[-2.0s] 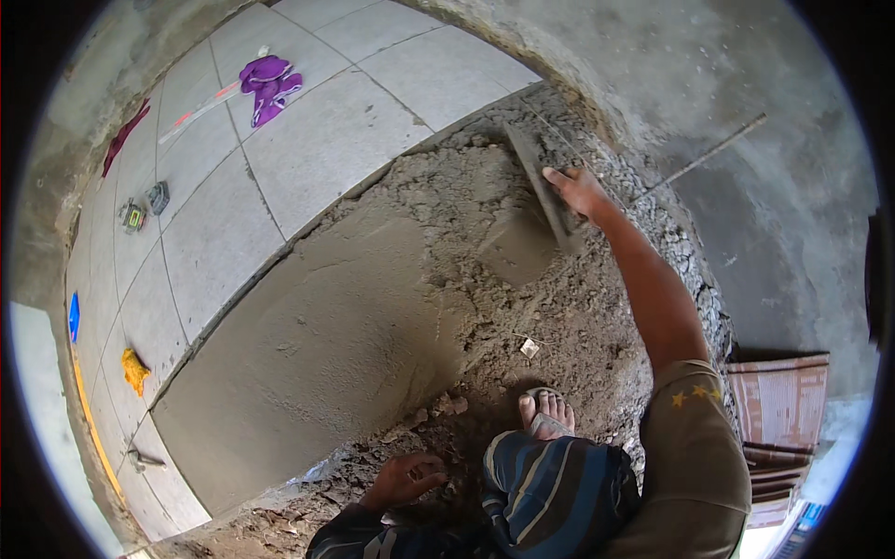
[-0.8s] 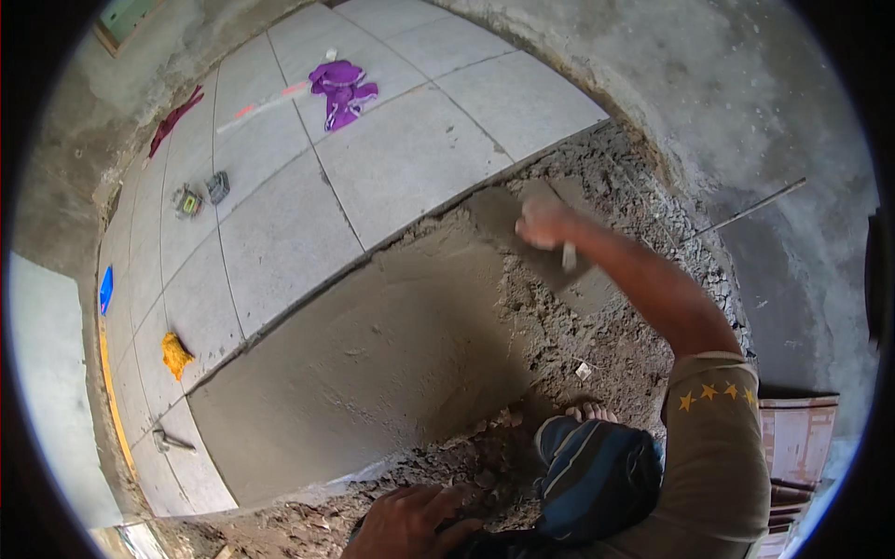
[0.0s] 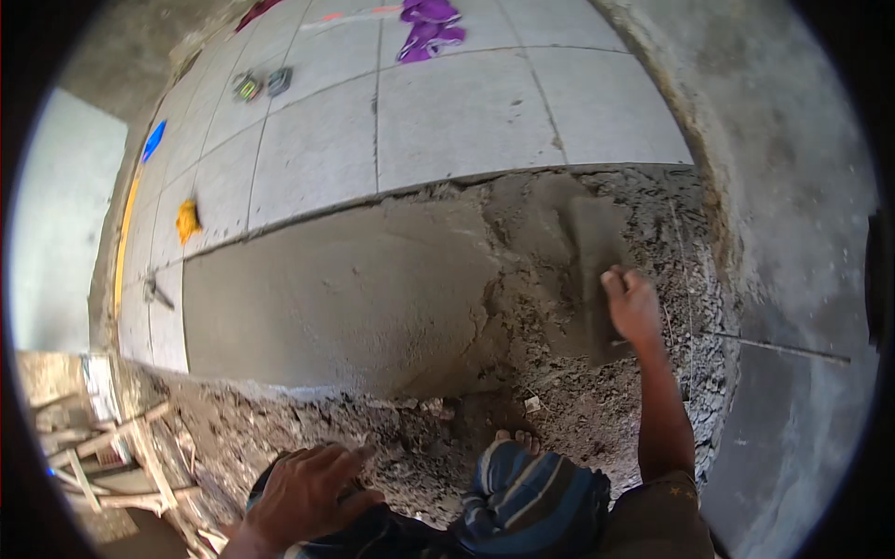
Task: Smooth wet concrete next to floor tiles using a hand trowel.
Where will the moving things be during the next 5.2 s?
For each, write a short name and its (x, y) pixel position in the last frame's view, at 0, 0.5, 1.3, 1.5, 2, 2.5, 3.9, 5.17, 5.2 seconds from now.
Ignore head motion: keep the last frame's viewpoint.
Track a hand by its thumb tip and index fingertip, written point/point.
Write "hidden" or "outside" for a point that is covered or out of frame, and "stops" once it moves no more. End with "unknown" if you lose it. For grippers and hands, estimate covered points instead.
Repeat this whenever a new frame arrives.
rectangular hand trowel: (601, 279) (489, 261) (593, 274) (535, 266) (416, 221) (597, 184) (628, 223) (584, 250) (573, 250)
left hand: (380, 497)/(367, 451) (413, 523)/(408, 477) outside/(381, 515) (362, 556)/(372, 505) (359, 554)/(356, 495) (352, 539)/(345, 478) (344, 547)/(356, 497) (352, 554)/(366, 506) (354, 555)/(369, 507)
right hand: (608, 273)/(615, 270) (484, 241)/(500, 238) (595, 249)/(609, 255) (532, 260)/(546, 263) (407, 210)/(426, 198) (589, 179)/(610, 173) (622, 201)/(639, 219) (578, 233)/(595, 250) (570, 232)/(587, 248)

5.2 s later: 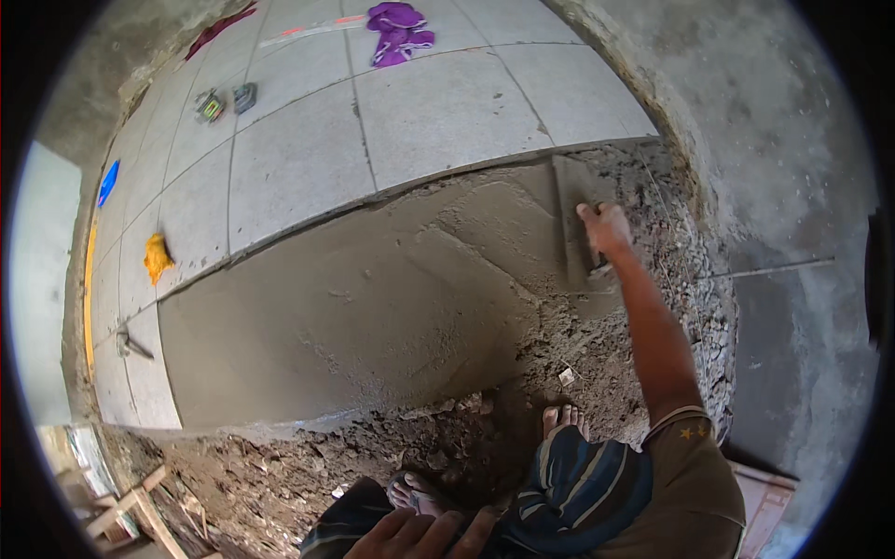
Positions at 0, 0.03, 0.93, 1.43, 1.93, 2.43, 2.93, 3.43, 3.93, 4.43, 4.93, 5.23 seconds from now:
rectangular hand trowel: (585, 224) (574, 225) (536, 234) (502, 240) (392, 295) (589, 230) (430, 198) (595, 161) (563, 195) (442, 251) (529, 313) (646, 272)
left hand: outside/(482, 510) outside/(486, 510) outside/(495, 537) outside/(497, 541) outside/(501, 544) outside/(493, 531) outside/(451, 509) (442, 554)/(401, 497) (442, 538)/(405, 475) (428, 553)/(377, 513) outside/(429, 507) (457, 553)/(425, 495)
right hand: (578, 208)/(592, 222) (570, 208)/(585, 221) (530, 227)/(540, 228) (493, 230)/(507, 241) (388, 289)/(403, 286) (589, 220)/(601, 220) (425, 190)/(440, 177) (586, 156)/(599, 145) (561, 195)/(574, 179) (439, 251)/(450, 233) (541, 328)/(548, 305) (648, 261)/(653, 272)

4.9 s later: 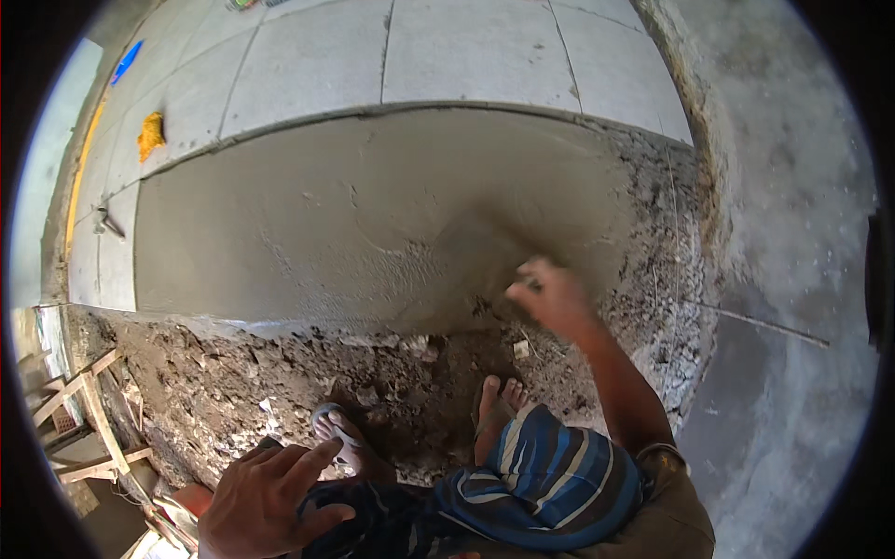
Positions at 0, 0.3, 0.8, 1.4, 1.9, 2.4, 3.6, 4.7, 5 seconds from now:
rectangular hand trowel: (506, 271) (639, 275) (536, 278) (585, 237) (669, 292) (642, 275) (561, 303) (631, 284) (567, 286)
left hand: (357, 518)/(334, 443) (351, 502)/(335, 429) (343, 532)/(357, 465) (344, 516)/(356, 450) (339, 515)/(352, 450) (353, 504)/(369, 440) (499, 330)/(497, 324) (360, 518)/(367, 466) (354, 500)/(361, 445)
right hand: (513, 290)/(528, 269) (645, 264)/(646, 277) (535, 273)/(551, 275) (592, 226)/(599, 241) (666, 281)/(676, 284) (639, 258)/(650, 263) (568, 341)/(577, 324) (641, 281)/(640, 291) (576, 284)/(580, 283)

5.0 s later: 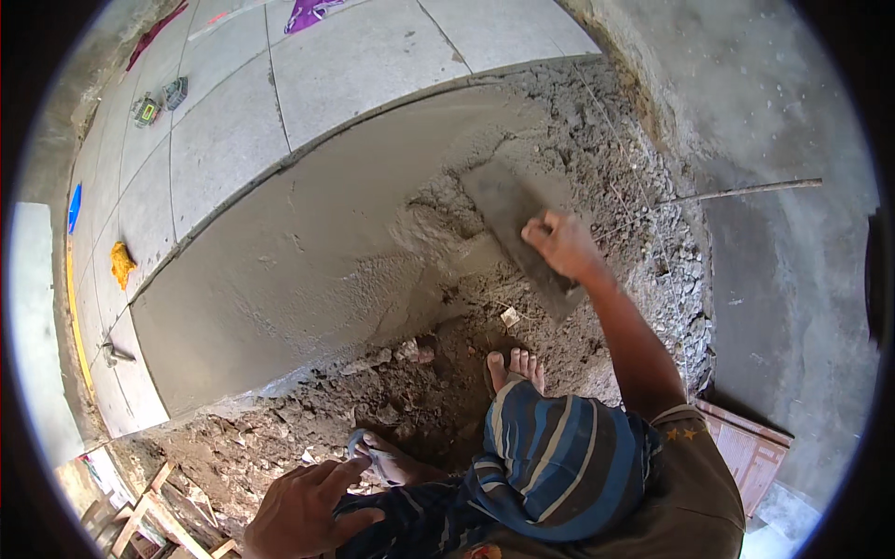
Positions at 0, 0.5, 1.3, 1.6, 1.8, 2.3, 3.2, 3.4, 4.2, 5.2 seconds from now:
rectangular hand trowel: (522, 238) (510, 236) (505, 234) (521, 223) (522, 228) (448, 207) (446, 259) (419, 300) (426, 265) (458, 266)
left hand: (376, 513)/(364, 461) (384, 521)/(371, 461) (391, 514)/(375, 451) (374, 507)/(354, 447) (382, 525)/(369, 464) (372, 522)/(359, 458) (391, 524)/(372, 461) (408, 528)/(395, 462) (408, 535)/(407, 477) (424, 506)/(416, 442)
right hand: (528, 232)/(535, 229) (520, 241)/(528, 237) (507, 246)/(515, 244) (522, 217)/(534, 213) (522, 225)/(535, 222) (444, 192)/(460, 190) (447, 259)/(459, 249) (432, 304)/(445, 289) (423, 259)/(437, 241) (469, 275)/(480, 263)

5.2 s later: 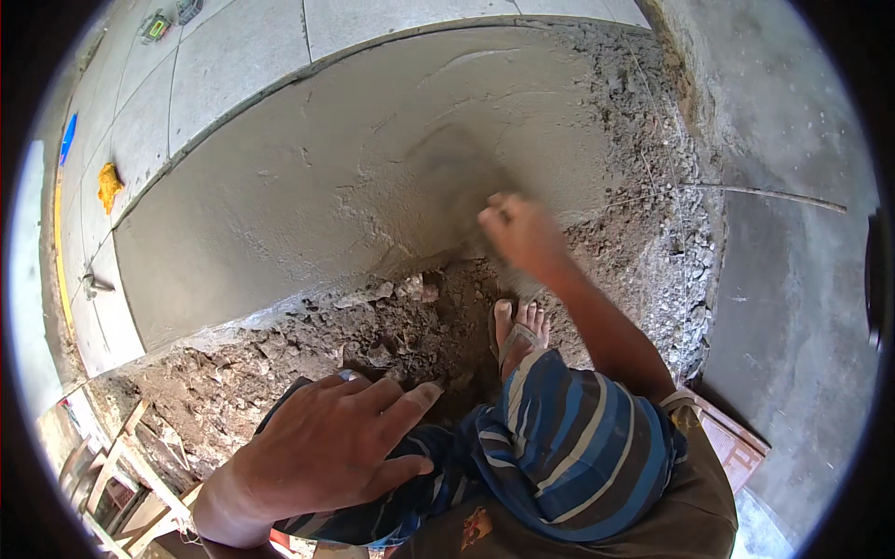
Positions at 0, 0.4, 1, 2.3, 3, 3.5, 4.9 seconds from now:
rectangular hand trowel: (475, 203) (481, 192) (491, 176) (393, 234) (455, 143) (586, 107) (521, 105)
left hand: (432, 468)/(428, 391) (429, 464)/(422, 380) (426, 473)/(422, 396) (434, 458)/(438, 379) (419, 453)/(413, 377) (409, 444)/(397, 367) (349, 541)/(355, 479)
right hand: (487, 213)/(499, 204) (489, 216)/(501, 207) (501, 195)/(512, 173) (385, 253)/(400, 243) (472, 158)/(485, 151) (587, 98)/(598, 103) (518, 89)/(534, 90)

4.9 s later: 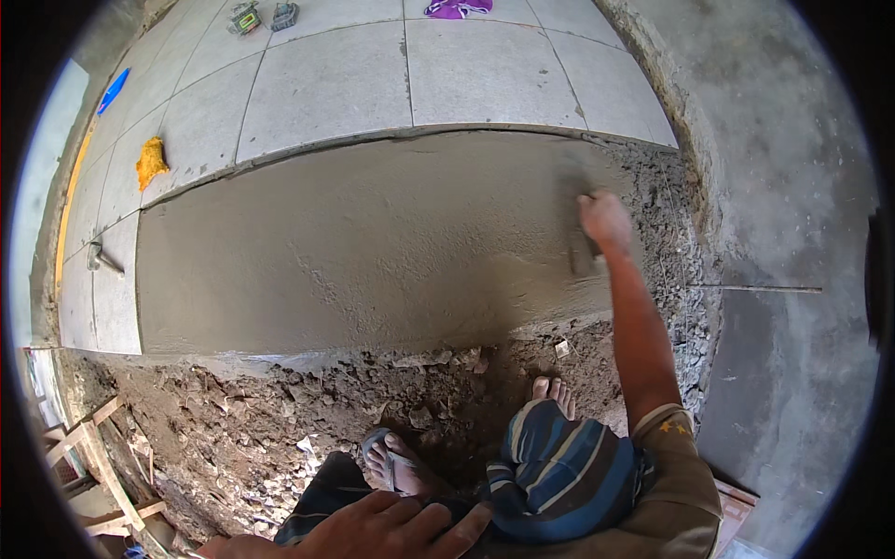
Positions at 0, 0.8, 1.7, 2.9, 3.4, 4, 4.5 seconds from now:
rectangular hand trowel: (580, 212) (479, 209) (508, 204) (621, 211) (557, 189) (486, 195) (570, 192)
left hand: outside/(482, 510) (491, 523)/(508, 450) (491, 520)/(493, 451) (498, 486)/(487, 414) (567, 516)/(583, 433) (473, 444)/(454, 379) (508, 468)/(490, 403)
right hand: (582, 199)/(591, 200) (484, 205)/(492, 210) (504, 186)/(503, 200) (620, 193)/(619, 201) (555, 188)/(556, 193) (488, 189)/(491, 198) (569, 186)/(572, 192)

